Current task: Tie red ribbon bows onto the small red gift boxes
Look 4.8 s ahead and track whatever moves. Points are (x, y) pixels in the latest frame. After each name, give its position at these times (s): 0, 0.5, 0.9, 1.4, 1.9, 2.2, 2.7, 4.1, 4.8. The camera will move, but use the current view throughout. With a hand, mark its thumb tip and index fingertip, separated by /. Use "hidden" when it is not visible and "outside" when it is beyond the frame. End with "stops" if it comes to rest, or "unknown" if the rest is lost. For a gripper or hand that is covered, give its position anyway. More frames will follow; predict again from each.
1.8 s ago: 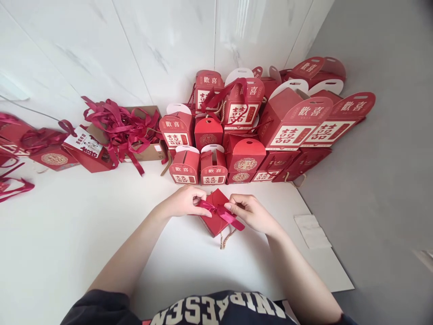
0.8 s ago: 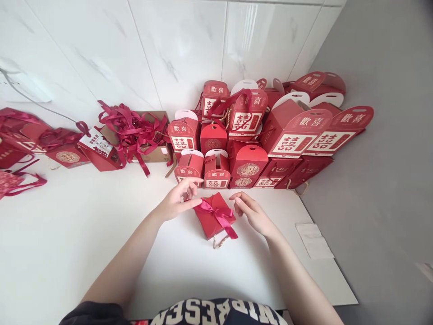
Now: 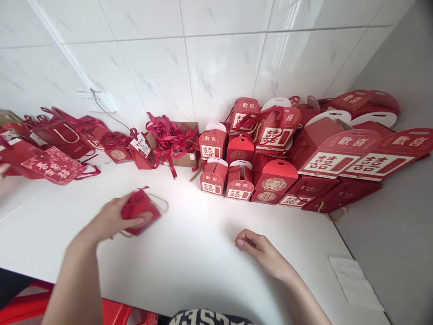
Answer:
small red gift box with bow and rope handle: (136, 177) (89, 157) stops
small red gift box with rounded flaps: (214, 178) (214, 178) (215, 174) (225, 217) (231, 206) (234, 209) (237, 211) (217, 201) (211, 213)
right hand: (239, 240)/(240, 248) (244, 237)/(243, 242) (249, 221)/(244, 224) (242, 222)/(234, 224) (240, 210)/(228, 206) (241, 213)/(229, 211) (254, 216)/(256, 220) (222, 219)/(226, 181) (216, 223)/(208, 203)

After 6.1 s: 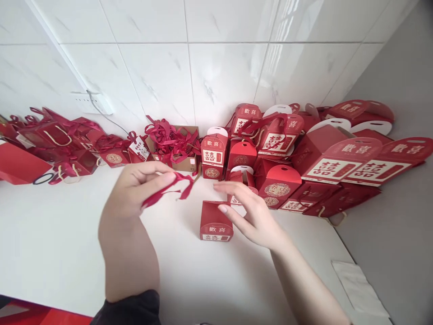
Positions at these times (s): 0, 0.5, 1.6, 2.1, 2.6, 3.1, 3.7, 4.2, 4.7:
red satin ribbon: (169, 185) (219, 194) (240, 205) (244, 194) (231, 184) (227, 177) (248, 192) (245, 171) (245, 180)
left hand: (177, 176)/(174, 181) (212, 188)/(208, 195) (227, 186)/(233, 189) (245, 203)/(251, 212) (231, 184)/(239, 187) (222, 176)/(231, 165) (242, 198)/(236, 208) (236, 191)/(236, 166) (210, 170)/(214, 177)
right hand: (224, 209)/(214, 190) (251, 207)/(247, 191) (245, 223)/(238, 235) (246, 187)/(242, 201) (243, 180)/(238, 195) (231, 197)/(232, 213) (273, 170)/(254, 169) (275, 202)/(272, 212) (332, 204)/(325, 191)

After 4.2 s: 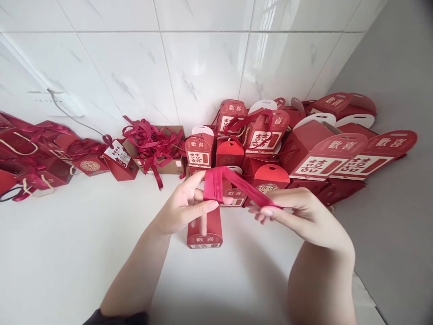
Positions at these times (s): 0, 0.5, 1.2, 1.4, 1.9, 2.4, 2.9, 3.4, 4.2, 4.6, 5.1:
small red gift box with rounded flaps: (204, 229) (204, 229) (204, 229) (204, 229) (204, 229) (204, 229) (204, 229) (214, 228) (216, 242) (215, 239) (216, 238)
red satin ribbon: (229, 178) (231, 186) (222, 214) (247, 216) (264, 228) (269, 217) (236, 231) (254, 244) (238, 223) (246, 227) (247, 247)
left hand: (219, 202)/(220, 172) (189, 180)/(196, 185) (194, 219)/(199, 243) (148, 214)/(161, 230) (248, 262)/(254, 229) (222, 237)/(215, 243) (228, 251)/(220, 237) (189, 224)/(197, 234) (228, 219)/(223, 219) (224, 242)/(222, 230) (217, 238)/(224, 230)
right hand: (262, 212)/(260, 222) (321, 206)/(313, 191) (252, 213)/(245, 216) (285, 216)/(281, 223) (276, 226)/(283, 240) (320, 202)/(324, 208) (243, 235)/(255, 247) (246, 219)/(242, 218) (231, 227)/(224, 213) (246, 213)/(245, 218) (254, 236)/(252, 236)

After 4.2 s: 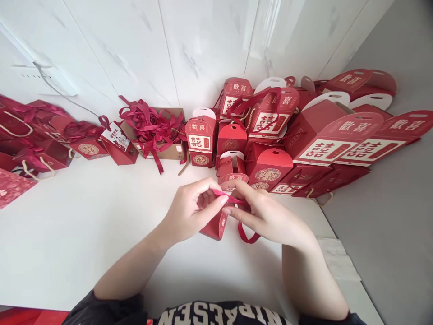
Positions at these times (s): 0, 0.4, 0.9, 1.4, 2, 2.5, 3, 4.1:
small red gift box with rounded flaps: (215, 220) (214, 219) (214, 218) (215, 218) (211, 219) (207, 218) (204, 218) (207, 217)
red satin ribbon: (237, 203) (245, 207) (245, 227) (244, 222) (237, 218) (216, 202) (218, 212) (201, 206)
left hand: (227, 200)/(222, 200) (223, 222)/(220, 211) (215, 219)/(223, 211) (217, 220)/(224, 213) (216, 204)/(216, 210) (197, 208)/(199, 190) (187, 203)/(198, 199) (150, 178)/(148, 180)
right hand: (230, 207)/(224, 194) (245, 194)/(244, 200) (252, 217)/(250, 217) (251, 212)/(249, 212) (238, 211)/(234, 211) (212, 194)/(208, 201) (205, 197)/(206, 207) (231, 199)/(235, 207)

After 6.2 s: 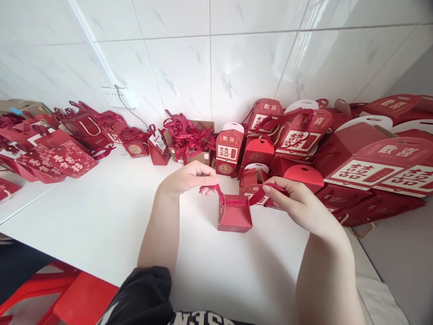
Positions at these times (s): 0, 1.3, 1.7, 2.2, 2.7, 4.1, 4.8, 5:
small red gift box with rounded flaps: (234, 213) (248, 199) (251, 197) (257, 210) (238, 205) (237, 220) (239, 214) (239, 214)
red satin ribbon: (235, 202) (254, 161) (260, 163) (263, 173) (256, 174) (252, 198) (256, 190) (252, 189)
left hand: (220, 182)/(210, 191) (253, 163)/(251, 161) (254, 161)/(251, 159) (266, 176)/(261, 175) (257, 168)/(254, 165) (138, 180)/(130, 178) (116, 207)/(98, 208) unknown
right hand: (265, 188)/(265, 197) (268, 153)/(271, 144) (284, 140)/(280, 141) (272, 150)/(271, 153) (244, 189)/(242, 180) (252, 195)/(241, 191) (258, 188)/(246, 188) (254, 188)/(243, 189)

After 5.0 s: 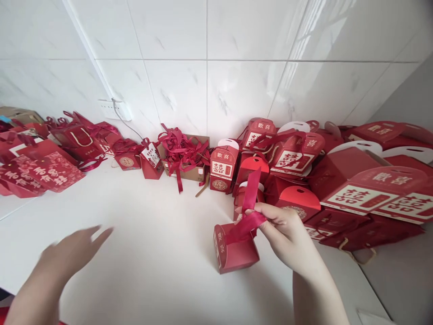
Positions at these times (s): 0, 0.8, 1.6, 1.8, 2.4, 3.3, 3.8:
small red gift box with rounded flaps: (235, 247) (249, 243) (235, 249) (241, 246) (248, 256) (238, 255) (236, 252)
red satin ribbon: (249, 218) (267, 215) (262, 210) (259, 212) (284, 243) (247, 214) (243, 200)
right hand: (252, 216)/(239, 216) (259, 218)/(250, 221) (259, 205)/(248, 224) (269, 202)/(247, 214) (317, 222)/(263, 209) (250, 188)/(225, 182) (261, 206)/(258, 195)

